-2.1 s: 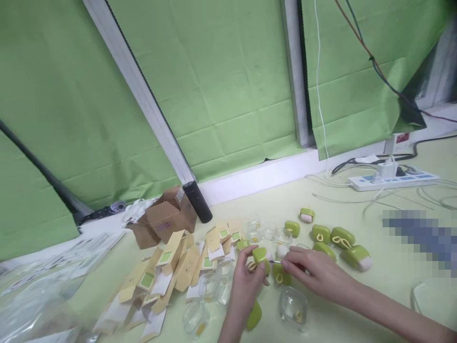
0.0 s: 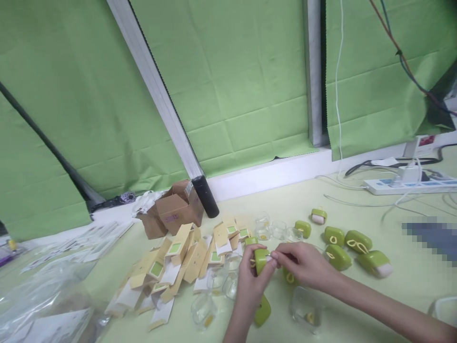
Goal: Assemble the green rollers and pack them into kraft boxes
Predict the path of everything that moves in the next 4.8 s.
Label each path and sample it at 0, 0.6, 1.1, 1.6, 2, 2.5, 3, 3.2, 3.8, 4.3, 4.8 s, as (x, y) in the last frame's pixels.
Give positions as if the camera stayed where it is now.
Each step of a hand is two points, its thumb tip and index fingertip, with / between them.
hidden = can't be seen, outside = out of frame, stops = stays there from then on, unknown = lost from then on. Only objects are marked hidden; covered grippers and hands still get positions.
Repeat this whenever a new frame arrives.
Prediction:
thin metal pry tool: (270, 256) (274, 243) (269, 257) (267, 257) (267, 260) (275, 260) (282, 256) (284, 255) (293, 250) (289, 259) (293, 244)
green roller shell: (261, 259) (256, 254) (264, 259) (265, 259) (263, 260) (271, 262) (260, 263) (268, 276) hidden hidden hidden
green roller shell: (290, 275) (290, 275) (290, 275) (290, 275) (290, 275) (290, 275) (290, 275) (290, 275) (271, 253) (276, 262) (279, 254)
white roller insert: (271, 259) hidden hidden hidden hidden hidden (291, 250) stops
white roller insert: hidden hidden hidden hidden hidden hidden hidden hidden (280, 255) (285, 267) (290, 250)
left hand: (275, 259)/(266, 252) (270, 252)/(259, 244) (252, 248)/(262, 252) (255, 250)/(264, 246) (253, 249)/(264, 249) (263, 252)/(270, 251) (269, 266)/(266, 253) (273, 286)/(276, 259) (277, 261)/(271, 245) (288, 267)/(282, 253) (295, 257)/(281, 252)
right hand: (273, 253)/(279, 270) (280, 240)/(288, 257) (275, 255)/(284, 264) (272, 255)/(284, 262) (272, 259)/(285, 264) (273, 262)/(287, 266) (303, 305)/(319, 292) (321, 328)/(328, 295) (299, 248)/(307, 265) (294, 258)/(305, 277) (295, 242)/(300, 263)

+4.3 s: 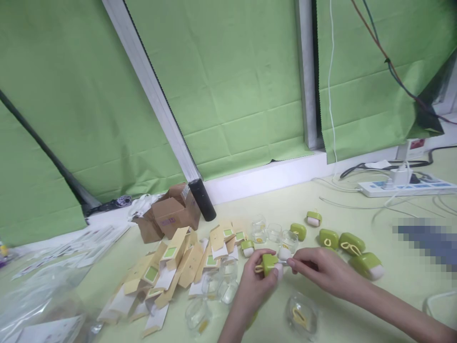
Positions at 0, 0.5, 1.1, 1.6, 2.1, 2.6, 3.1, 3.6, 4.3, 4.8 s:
thin metal pry tool: (283, 262) (287, 247) (287, 259) (290, 273) (288, 267) (282, 265) (288, 270) (305, 246) (332, 209) (300, 248)
green roller shell: (270, 265) (274, 257) (284, 263) (288, 274) (284, 269) (279, 265) (285, 272) (255, 255) (267, 286) (278, 313)
green roller shell: (333, 257) (333, 257) (333, 257) (333, 257) (333, 257) (333, 257) (333, 257) (333, 256) (334, 256) (275, 250)
white roller insert: (278, 271) (284, 253) (272, 253) (263, 253) stops
left hand: (282, 270)/(276, 256) (289, 260)/(275, 255) (273, 252)/(279, 250) (278, 258)/(290, 256) (274, 255)/(286, 251) (268, 251)/(280, 246) (274, 255)/(286, 251) (265, 253)/(262, 243) (349, 273)/(343, 250) (286, 254)/(279, 241)
right hand: (288, 260)/(299, 280) (289, 245)/(294, 266) (289, 258)/(303, 277) (292, 269)/(304, 281) (291, 267)/(303, 280) (289, 264)/(298, 280) (289, 267)/(302, 285) (305, 285)/(323, 297) (338, 213)/(335, 224) (308, 246)/(312, 258)

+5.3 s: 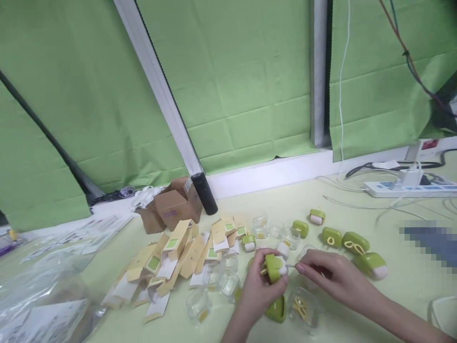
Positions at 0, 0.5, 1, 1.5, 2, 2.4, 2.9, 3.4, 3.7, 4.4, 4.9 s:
thin metal pry tool: (291, 267) (290, 270) (286, 256) (286, 250) (285, 273) (288, 273) (291, 263) (294, 252) (295, 247) (291, 270) (287, 268)
green roller shell: (273, 268) (278, 270) (279, 258) (267, 257) (285, 276) (283, 273) (257, 264) stops
green roller shell: (248, 242) (248, 242) (248, 242) (248, 242) (248, 242) (248, 242) (248, 242) (250, 236) (257, 229) (282, 267) (278, 264)
white roller insert: (282, 267) (290, 274) (290, 258) (287, 265) (287, 265) (287, 265) (287, 265) (287, 265) (287, 265) hidden hidden
white roller insert: hidden hidden hidden hidden hidden hidden hidden hidden (264, 237) (292, 270) (289, 271)
left hand: (287, 280)/(280, 257) (293, 279)/(283, 263) (292, 259)/(282, 253) (263, 242)/(269, 243) (278, 256)/(290, 261) (276, 252)/(290, 259) (269, 271)/(262, 252) (255, 237)/(247, 229) (262, 228)/(257, 224) (301, 272)/(287, 261) (296, 273)/(280, 258)
right hand: (297, 266)/(306, 281) (292, 266)/(303, 289) (291, 255)/(297, 273) (294, 251)/(297, 264) (289, 271)/(303, 292) (287, 272)/(301, 292) (316, 284)/(333, 301) (310, 261)/(320, 273) (302, 248)/(305, 263) (295, 268)/(301, 288) (291, 267)/(300, 289)

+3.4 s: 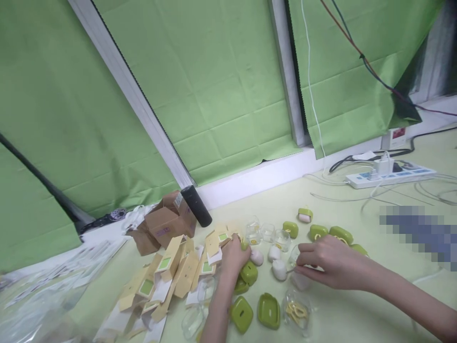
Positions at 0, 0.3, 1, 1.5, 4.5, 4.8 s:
thin metal pry tool: (280, 257) (281, 252) (279, 276) (276, 274) (283, 270) (279, 282)
green roller shell: (243, 245) (246, 238) (270, 274) (266, 272) (279, 285) (275, 282)
white roller insert: hidden (252, 245) (280, 276) (277, 277) hidden hidden
left hand: (247, 245)/(240, 238) (248, 237)/(246, 233) (286, 277)/(276, 267) (282, 278)/(268, 265) (268, 257)/(282, 271) (264, 256)/(276, 267)
right hand: (295, 264)/(307, 274) (286, 252)/(292, 266) (281, 273)/(290, 292) (278, 273)/(289, 294) (286, 277)/(295, 287) (285, 279)/(293, 291)

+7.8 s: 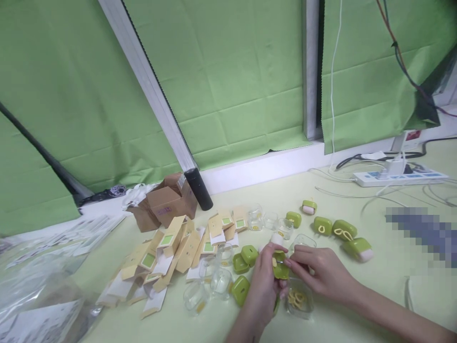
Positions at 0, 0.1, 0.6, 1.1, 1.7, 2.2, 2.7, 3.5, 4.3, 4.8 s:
thin metal pry tool: (283, 264) (282, 264) (282, 263) hidden hidden hidden hidden (288, 255) (287, 252) (306, 213)
green roller shell: hidden (280, 265) (280, 264) (253, 238) (259, 231) hidden hidden (254, 237) stops
green roller shell: (293, 219) (293, 219) (293, 219) (293, 219) (293, 219) (297, 214) (256, 215) (272, 261) (274, 255) (275, 261)
right hand: (288, 260)/(295, 276) (287, 260)/(296, 277) (284, 262)/(299, 282) (298, 263)/(317, 277) (296, 271)/(298, 279) (298, 267)/(297, 269) (298, 269)/(297, 271) (294, 252)/(300, 266) (289, 252)/(298, 271) (305, 227)/(308, 246)

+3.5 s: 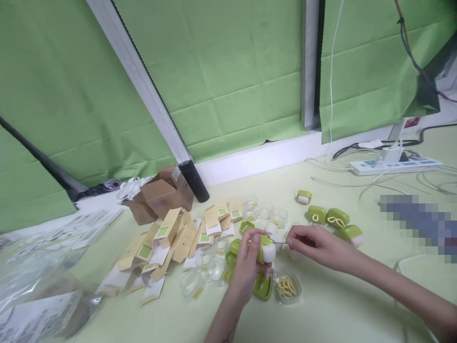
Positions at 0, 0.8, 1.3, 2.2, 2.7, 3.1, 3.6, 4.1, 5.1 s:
thin metal pry tool: (280, 243) (279, 240) (298, 202) (274, 247) (284, 230) (290, 218) (278, 224) (276, 240) (276, 245)
green roller shell: (264, 249) (266, 244) (267, 249) (263, 251) (269, 240) (274, 236) (248, 226) (270, 242) (272, 245)
left hand: (259, 234)/(266, 236) (278, 245)/(269, 238) (282, 250)/(268, 242) (279, 253)/(269, 246) (289, 249)/(267, 230) (282, 230)/(276, 230) (254, 218)/(248, 220) (260, 222)/(272, 223) (264, 225)/(275, 233)
right hand: (286, 240)/(292, 253) (281, 240)/(290, 258) (296, 215)/(299, 233) (280, 251)/(287, 269) (277, 234)/(274, 240) (281, 238)/(278, 232) (276, 229)/(275, 229) (283, 239)/(283, 247) (277, 243)/(283, 255)

